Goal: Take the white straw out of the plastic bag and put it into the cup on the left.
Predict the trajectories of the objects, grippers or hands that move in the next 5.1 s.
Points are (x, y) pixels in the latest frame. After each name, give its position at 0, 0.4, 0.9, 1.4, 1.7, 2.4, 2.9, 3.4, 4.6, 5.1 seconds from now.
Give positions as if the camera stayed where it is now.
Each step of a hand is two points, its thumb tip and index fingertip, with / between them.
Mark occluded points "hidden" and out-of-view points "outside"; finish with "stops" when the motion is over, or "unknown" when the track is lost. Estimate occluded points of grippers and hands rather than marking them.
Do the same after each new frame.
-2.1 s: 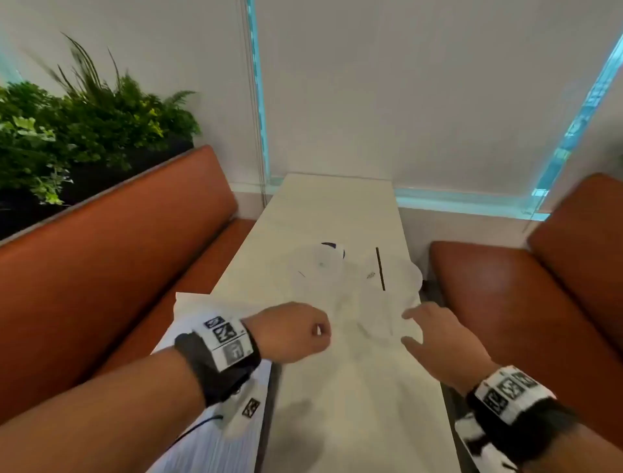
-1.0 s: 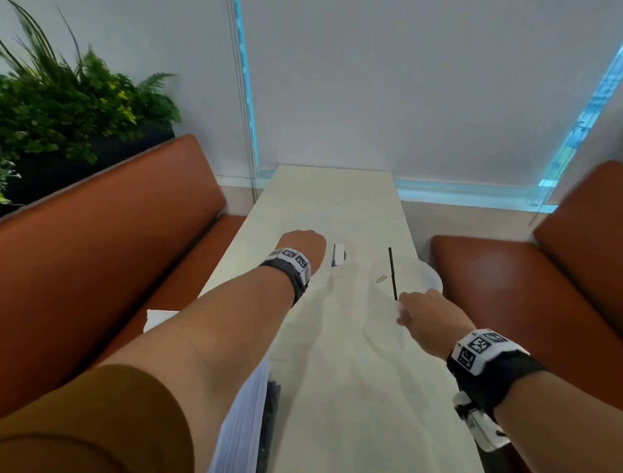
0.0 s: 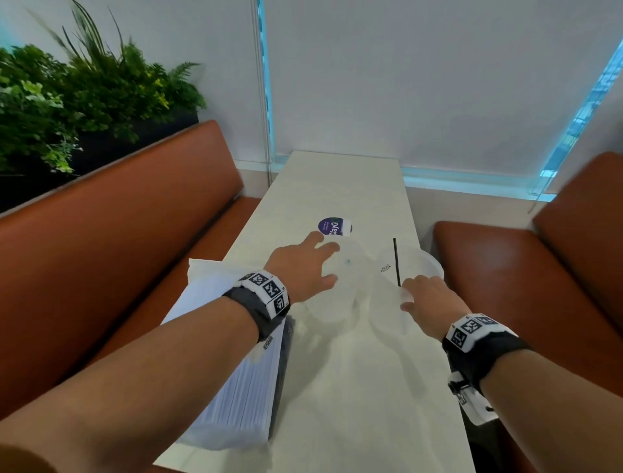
translucent plastic cup: (336, 278) (320, 269) stops
plastic bag of white striped straws: (232, 371) (227, 358) (217, 348) (324, 319) (370, 347) (346, 334) (373, 352) (372, 345) (357, 352) (360, 359)
left hand: (334, 273)/(334, 248) (232, 276)/(214, 268) (209, 284)/(196, 289) (289, 266)/(266, 234) (317, 246)/(309, 243) (283, 244)/(281, 249) (460, 236)/(457, 231) (378, 223)/(373, 235) (327, 266)/(329, 273) (306, 307)/(318, 312)
right hand: (403, 300)/(403, 290) (296, 324)/(313, 323) (235, 314)/(243, 313) (382, 262)/(397, 229) (459, 260)/(445, 246) (417, 260)/(420, 246) (454, 238)/(447, 233) (479, 237)/(466, 241) (401, 275)/(403, 291) (393, 313)/(386, 312)

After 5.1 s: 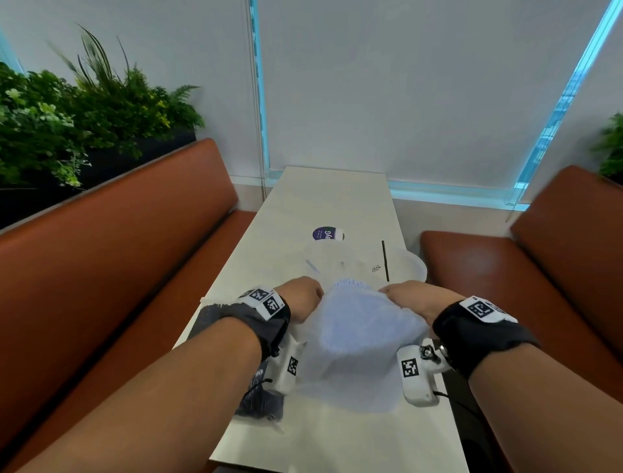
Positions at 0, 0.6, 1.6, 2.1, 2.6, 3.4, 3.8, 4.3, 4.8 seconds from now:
plastic bag of white striped straws: (355, 341) (359, 340) (356, 333) (352, 330) (353, 330) (349, 328) (350, 328) (366, 383) (371, 386)
left hand: (306, 300)/(317, 305) (359, 305)/(349, 260) (334, 308)/(335, 287) (328, 316)/(319, 313) (341, 337)/(334, 330) (342, 339)/(325, 287) (355, 338)/(349, 321) (326, 400)/(298, 406) (343, 365)/(344, 353)
right hand: (383, 302)/(377, 303) (370, 285)/(372, 280) (411, 299)/(411, 298) (380, 309)/(392, 301) (371, 335)/(382, 330) (401, 317)/(392, 297) (384, 295)/(379, 291) (348, 351)/(362, 343) (369, 347)/(364, 345)

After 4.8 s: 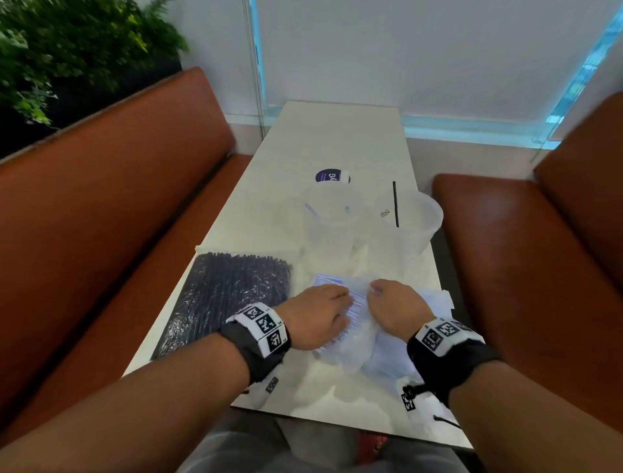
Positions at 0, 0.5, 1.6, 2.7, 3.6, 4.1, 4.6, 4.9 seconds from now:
translucent plastic cup: (332, 222) (332, 222) (332, 222) hidden (321, 213) (315, 221) (322, 205) (320, 204)
plastic bag of white striped straws: (375, 336) (372, 341) (355, 324) stops
bunch of white striped straws: hidden hidden (301, 258) (320, 177) (303, 173) (330, 196) (335, 197) (327, 190)
left hand: (345, 316)/(347, 303) (356, 314)/(350, 297) (263, 259)/(261, 252) (346, 178)/(338, 173) (322, 163)/(317, 166) (337, 225)/(310, 175) (352, 193)/(336, 185) (341, 186)/(309, 174)
right hand: (374, 297)/(369, 294) (378, 290)/(366, 286) (382, 232)/(364, 233) (325, 249)/(333, 236) (328, 235)/(336, 239) (328, 237)/(333, 237) (328, 240)/(335, 241) (337, 232)/(333, 226)

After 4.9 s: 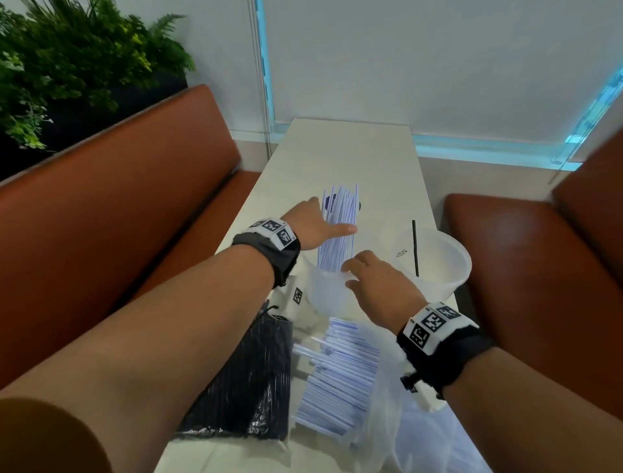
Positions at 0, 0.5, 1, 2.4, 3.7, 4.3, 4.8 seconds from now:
translucent plastic cup: (336, 275) (331, 299) (331, 299) (331, 299) (331, 299) (328, 275) (332, 274)
plastic bag of white striped straws: (370, 390) (378, 408) (382, 403) (366, 384) stops
bunch of white striped straws: hidden hidden hidden (311, 298) (322, 195) (306, 203) hidden
left hand: (355, 228)/(318, 209) (365, 377)/(364, 352) (362, 355)/(368, 341) (350, 305)/(352, 291) (344, 192)/(339, 188) (320, 206)/(314, 213) (346, 229)/(306, 196)
right hand: (350, 280)/(345, 271) (374, 345)/(390, 344) (384, 330)/(383, 308) (383, 269)/(361, 281) (323, 275)/(342, 271) (335, 275)/(343, 279) (335, 275)/(340, 275)

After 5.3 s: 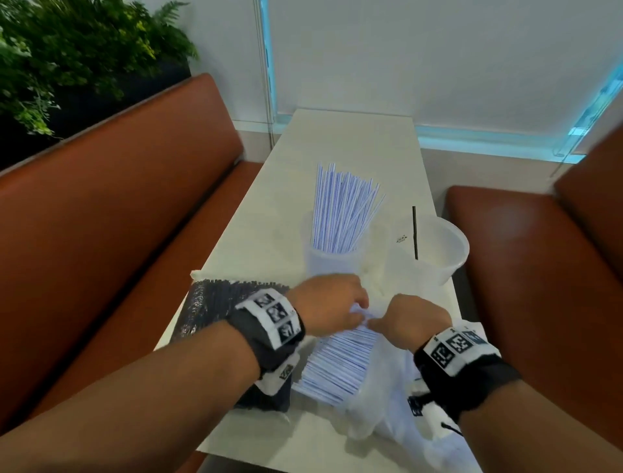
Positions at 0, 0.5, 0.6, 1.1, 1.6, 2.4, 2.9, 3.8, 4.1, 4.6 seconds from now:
plastic bag of white striped straws: (375, 375) (382, 374) (383, 374) (378, 357) (370, 360) stops
bunch of white striped straws: hidden hidden hidden (326, 306) (327, 282) (324, 213) (323, 207) (299, 190) hidden hidden
left hand: (364, 313)/(365, 306) (375, 338)/(374, 323) (370, 331)/(373, 319) (288, 300)/(291, 294) (290, 284)/(292, 276) (347, 201)/(342, 197) (346, 206)/(342, 204) (313, 190)/(307, 199) (345, 220)/(327, 216) (316, 232)/(315, 231)
right hand: (368, 317)/(390, 321) (383, 303)/(383, 289) (384, 302)/(382, 289) (390, 297)/(379, 290) (389, 250)/(367, 262) (392, 246)/(351, 259) (326, 289)/(337, 282) (330, 261)/(344, 267) (330, 261)/(342, 265) (361, 290)/(382, 284)

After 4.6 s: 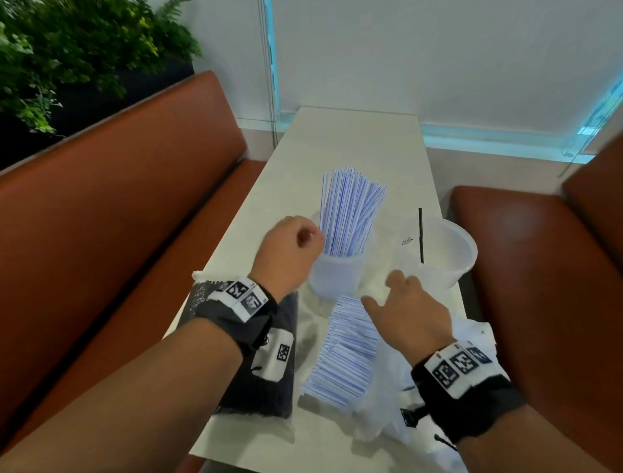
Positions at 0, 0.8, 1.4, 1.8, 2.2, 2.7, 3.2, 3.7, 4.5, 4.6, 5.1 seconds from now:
bunch of white striped straws: hidden hidden (321, 306) (335, 285) (322, 277) (328, 221) (325, 212) (319, 199) (329, 214) hidden hidden
left hand: (319, 234)/(319, 233) (374, 334)/(373, 324) (280, 301)/(279, 295) (303, 286)/(302, 278) (342, 282)/(343, 273) (349, 205)/(342, 200) (346, 200)/(337, 191) (334, 178)/(330, 177) (336, 214)/(323, 210) (346, 224)/(325, 212) (314, 234)/(312, 234)
right hand: (365, 294)/(387, 287) (386, 306)/(386, 287) (390, 302)/(382, 306) (398, 258)/(379, 267) (404, 249)/(383, 264) (385, 259)/(361, 273) (375, 243)/(338, 266) (329, 274)/(348, 278) (338, 265)/(348, 268) (338, 265)/(347, 266) (366, 296)/(395, 295)

